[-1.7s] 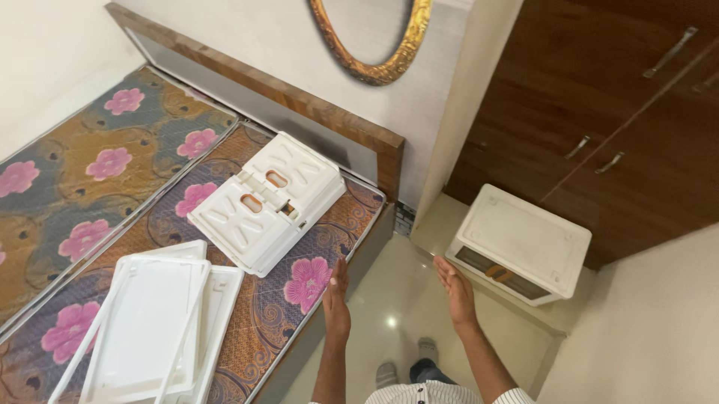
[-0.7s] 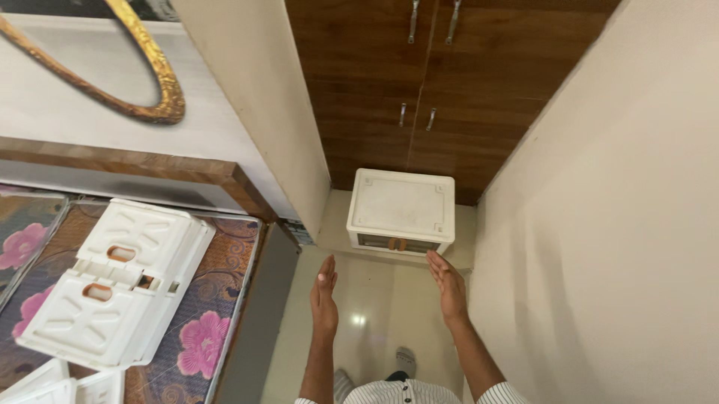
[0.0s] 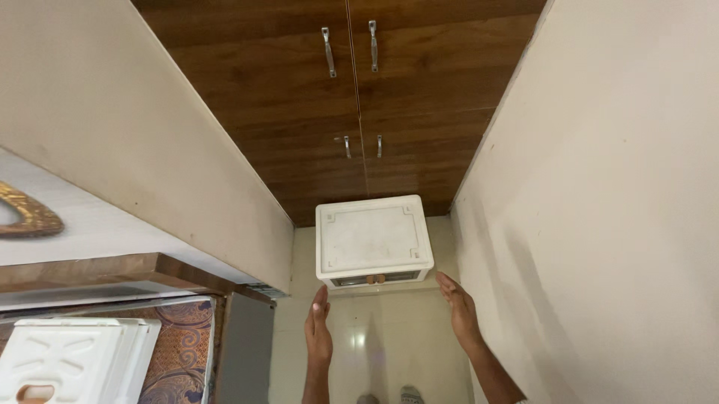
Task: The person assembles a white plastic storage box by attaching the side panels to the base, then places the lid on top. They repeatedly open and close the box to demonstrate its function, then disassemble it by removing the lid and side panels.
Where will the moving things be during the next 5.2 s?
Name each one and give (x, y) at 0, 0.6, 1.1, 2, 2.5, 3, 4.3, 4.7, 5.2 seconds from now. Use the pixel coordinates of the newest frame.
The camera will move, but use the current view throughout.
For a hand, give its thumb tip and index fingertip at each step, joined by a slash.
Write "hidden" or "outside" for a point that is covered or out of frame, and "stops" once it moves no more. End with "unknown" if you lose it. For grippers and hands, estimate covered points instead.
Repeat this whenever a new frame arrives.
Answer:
white plastic storage box with brown door handles: (376, 276) (376, 276) hidden hidden hidden hidden (374, 305) (379, 309) (390, 318)
off-white rectangular box lid: (372, 237) (372, 237) (385, 225) (386, 233) (383, 232) (383, 236) (363, 241) stops
left hand: (314, 302)/(322, 287) (327, 256)/(330, 252) (337, 242)/(334, 238) (339, 260)/(326, 252) (336, 262)/(333, 257) (335, 264)/(334, 258) (288, 305)/(282, 295) (283, 317)/(273, 305) (287, 338)/(277, 325)
right hand: (455, 287)/(442, 274) (442, 244)/(436, 238) (452, 235)/(450, 230) (451, 247)/(459, 243) (453, 244)/(453, 238) (454, 249)/(453, 240) (450, 266)/(451, 256) (464, 268)/(463, 257) (481, 269)/(480, 257)

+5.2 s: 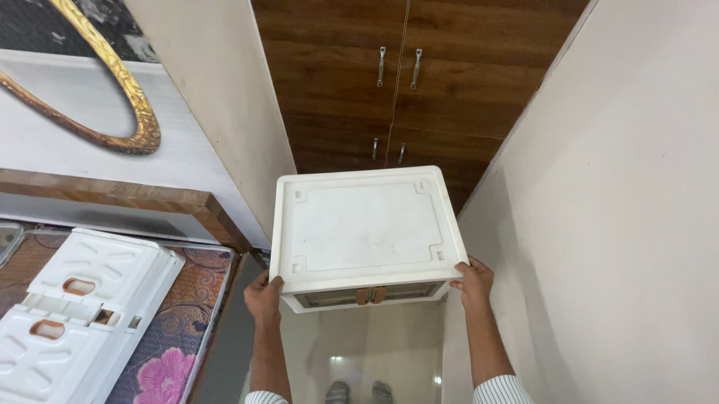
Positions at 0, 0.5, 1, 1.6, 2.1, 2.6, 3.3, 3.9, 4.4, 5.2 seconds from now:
white plastic storage box with brown door handles: (371, 295) (370, 309) (339, 337) (268, 393) outside outside (156, 354) (121, 348) (108, 346) (112, 338)
off-white rectangular box lid: (366, 228) (357, 239) (312, 270) (208, 340) (126, 394) (79, 370) (38, 332) (4, 324) outside outside
left hand: (279, 280)/(272, 269) (270, 310)/(262, 297) (226, 365)/(217, 351) outside outside outside outside outside outside outside
right hand: (457, 265)/(460, 256) (458, 268)/(458, 257) (422, 281)/(420, 269) (342, 308)/(342, 291) (282, 329)/(281, 309) (236, 291)/(236, 279) (179, 243)/(178, 231) (147, 241)/(149, 231) (129, 238)/(133, 227) (122, 232)/(129, 225)

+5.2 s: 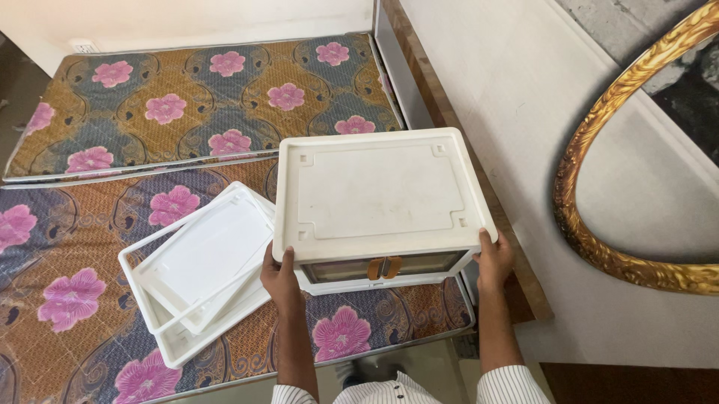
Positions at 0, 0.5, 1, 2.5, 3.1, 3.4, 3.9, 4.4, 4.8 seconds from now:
off-white rectangular box lid: (381, 193) (379, 190) (380, 190) (380, 187) (377, 183) (376, 182) (379, 181) (381, 179) (381, 185)
left hand: (289, 249)/(281, 237) (288, 249)/(274, 238) (293, 242)/(281, 231) (285, 240)/(282, 219) (276, 230)/(270, 212) (273, 228)/(260, 209) (272, 220)/(260, 201) (279, 215)/(264, 200) (289, 216)/(270, 201)
right hand: (483, 232)/(487, 227) (481, 235)/(486, 231) (478, 230)/(483, 228) (480, 227)/(487, 212) (485, 215)/(490, 207) (486, 215)/(495, 205) (491, 214)/(511, 203) (503, 209)/(506, 193) (483, 205)/(488, 193)

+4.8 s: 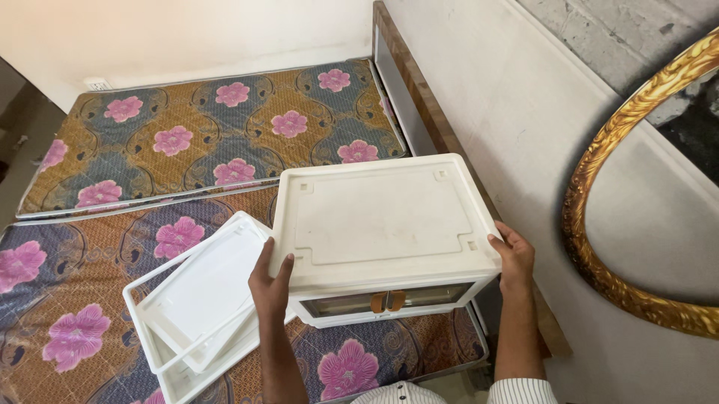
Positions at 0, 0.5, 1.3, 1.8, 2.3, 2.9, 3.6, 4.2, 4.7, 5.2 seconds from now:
off-white rectangular box lid: (383, 220) (380, 228) (376, 233) (378, 239) (379, 236) (381, 233) (382, 233) (382, 239) (386, 233) (379, 227)
left hand: (290, 256)/(271, 241) (345, 238)/(338, 221) (435, 190)/(428, 172) (431, 169)/(428, 152) (430, 168)/(426, 161) (435, 161)/(427, 156) (436, 160)/(429, 155) (433, 167)/(428, 158) (445, 195)/(445, 184) (452, 251)/(450, 240)
right hand: (490, 236)/(495, 223) (489, 235)/(490, 221) (476, 214)/(476, 195) (468, 204)/(472, 182) (468, 199)/(474, 177) (471, 199)/(476, 172) (475, 201)/(480, 177) (494, 228)/(497, 206) (495, 245)/(499, 228) (495, 264)/(497, 249)

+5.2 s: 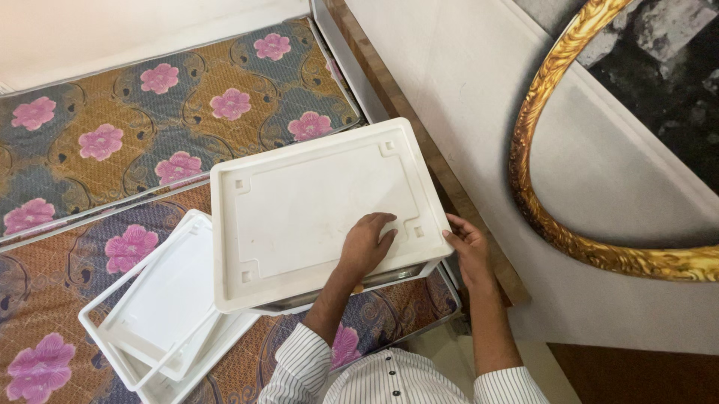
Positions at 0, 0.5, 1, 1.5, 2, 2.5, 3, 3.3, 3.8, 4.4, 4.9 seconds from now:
left hand: (395, 230)/(393, 218) (393, 272)/(393, 252) (394, 259)/(392, 245) (391, 265)/(390, 250) (368, 267)/(355, 248) (294, 288)/(276, 276) (234, 316)/(214, 311) (216, 304)/(209, 299) (225, 277)/(218, 273) (222, 272)/(213, 256) (224, 270)/(213, 260)
right hand: (443, 234)/(445, 218) (449, 241)/(451, 229) (456, 232)/(457, 222) (451, 234)/(451, 223) (441, 226)/(440, 215) (368, 234)/(362, 225) (303, 256)/(293, 246) (260, 290)/(254, 275) (253, 308)/(237, 292) stops

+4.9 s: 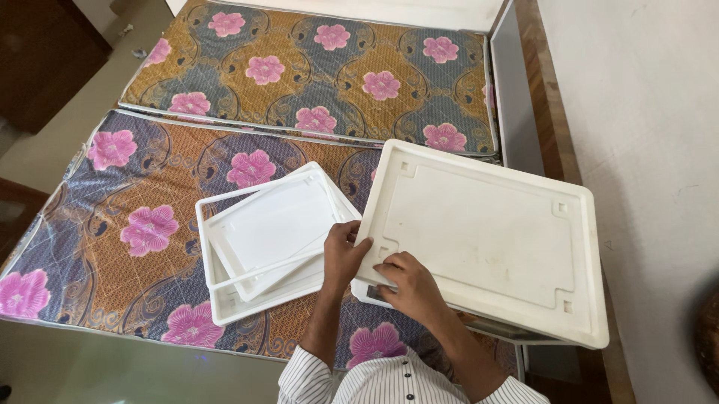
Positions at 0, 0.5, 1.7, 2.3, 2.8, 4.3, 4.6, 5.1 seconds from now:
left hand: (369, 239)/(360, 224) (368, 238)/(358, 225) (370, 268)/(361, 254) (374, 266)/(363, 250) (376, 263)/(368, 248) (383, 269)/(367, 255) (379, 277)/(366, 256) (375, 281)/(361, 262)
right hand: (380, 289)/(376, 268) (423, 269)/(427, 257) (595, 323)/(594, 308) (617, 321)/(616, 296) (619, 314)/(618, 292) (616, 305)/(622, 288) (613, 306)/(621, 286) (616, 300)/(621, 285)

